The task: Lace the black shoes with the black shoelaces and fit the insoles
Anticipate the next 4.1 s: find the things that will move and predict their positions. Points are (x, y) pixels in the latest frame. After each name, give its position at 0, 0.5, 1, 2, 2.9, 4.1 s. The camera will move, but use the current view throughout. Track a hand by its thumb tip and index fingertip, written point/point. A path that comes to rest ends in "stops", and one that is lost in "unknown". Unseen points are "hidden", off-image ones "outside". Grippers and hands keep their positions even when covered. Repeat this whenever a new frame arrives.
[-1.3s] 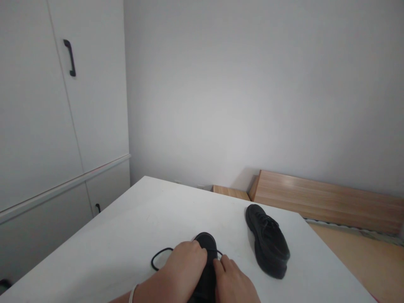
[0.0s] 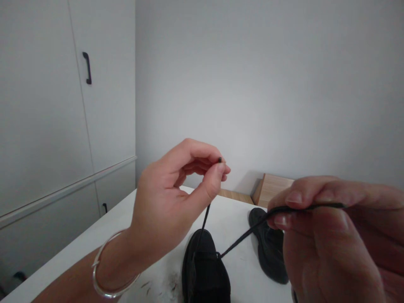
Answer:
black leather shoe: (206, 271) (206, 271) (200, 276) (199, 269) (196, 262) (201, 267)
black shoelace: (229, 249) (210, 227) (209, 239) (211, 212) (205, 249) (201, 255)
left hand: (223, 167)/(224, 167) (239, 171)/(240, 176) (238, 189)/(260, 194) (226, 132)/(222, 133) (167, 164)/(162, 165) (184, 260)/(188, 268)
right hand: (311, 199)/(325, 207) (240, 180)/(242, 179) (192, 260)/(196, 257) (202, 222)/(199, 231) (290, 206)/(288, 200) (222, 262)/(216, 267)

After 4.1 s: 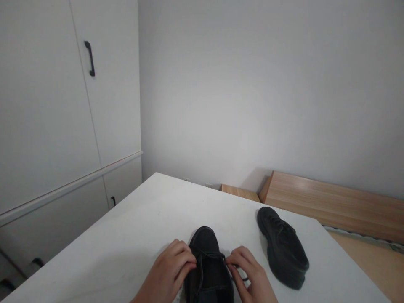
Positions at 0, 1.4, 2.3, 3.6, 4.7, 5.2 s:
black leather shoe: (208, 269) (212, 284) (209, 278) (209, 278) (209, 272) (213, 276)
black shoelace: (208, 257) (219, 250) (231, 253) (209, 257) (213, 262) (215, 263)
left hand: (190, 261)/(195, 269) (210, 242)/(217, 248) (249, 214)/(249, 217) (162, 234)/(164, 236) (198, 270)/(206, 267) (198, 280)/(206, 272)
right hand: (231, 265)/(225, 270) (224, 248)/(220, 252) (250, 215)/(251, 205) (256, 259)/(255, 262) (230, 275)/(220, 272) (234, 276)/(218, 275)

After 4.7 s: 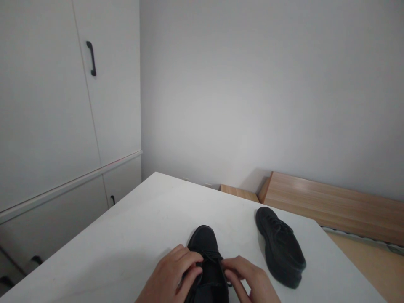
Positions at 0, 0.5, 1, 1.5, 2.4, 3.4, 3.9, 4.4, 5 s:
black leather shoe: (207, 269) (211, 273) (207, 279) (207, 279) (207, 279) (207, 269) (207, 269) (211, 271) (209, 273)
black shoelace: (211, 259) (213, 260) (229, 266) (228, 261) (212, 261) (211, 265) (208, 262) (216, 258) (220, 266)
left hand: (196, 267)/(204, 264) (196, 277)/(204, 270) (214, 215)/(217, 227) (231, 235)/(233, 232) (203, 225)/(204, 232) (195, 271)/(197, 283) (193, 295)/(208, 273) (201, 275)/(204, 291) (232, 278)/(229, 278)
right hand: (227, 273)/(218, 269) (231, 273)/(216, 272) (250, 235)/(245, 237) (236, 234)/(233, 238) (250, 238)/(244, 243) (231, 281)/(224, 286) unknown

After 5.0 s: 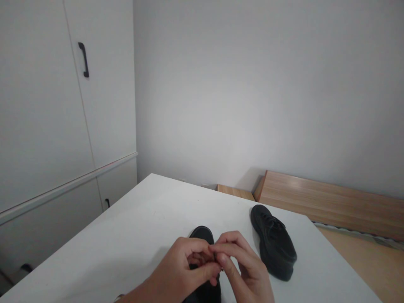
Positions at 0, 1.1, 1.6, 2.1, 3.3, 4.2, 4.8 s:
black shoelace: (213, 261) (211, 269) (212, 269) (213, 269) (216, 264) (213, 275) (211, 265)
left hand: (224, 271)/(222, 272) (213, 276)/(209, 261) (213, 268)/(211, 267) (206, 270)/(209, 276) (220, 267)/(220, 275) (205, 271)/(204, 268) (208, 266)/(210, 281)
right hand: (219, 253)/(209, 249) (209, 276)/(211, 281) (218, 265)/(216, 273) (219, 263)/(213, 270) (222, 262)/(217, 261) (218, 292)/(221, 294) (210, 260)/(204, 265)

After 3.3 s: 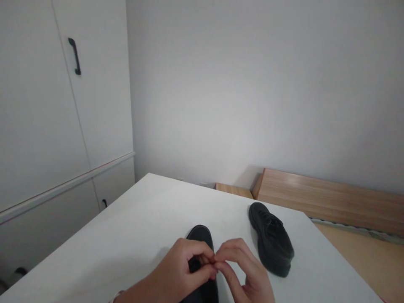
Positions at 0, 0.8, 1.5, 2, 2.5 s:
black shoelace: (213, 264) (210, 275) (209, 265) (206, 266) (203, 267)
left hand: (218, 267)/(217, 275) (203, 271)/(201, 268) (205, 266)/(207, 281) (201, 269)/(204, 281) (196, 289)/(199, 269)
right hand: (219, 262)/(214, 262) (216, 292)/(219, 294) (208, 260)/(201, 265) (215, 271)/(207, 270) (223, 262)/(218, 265)

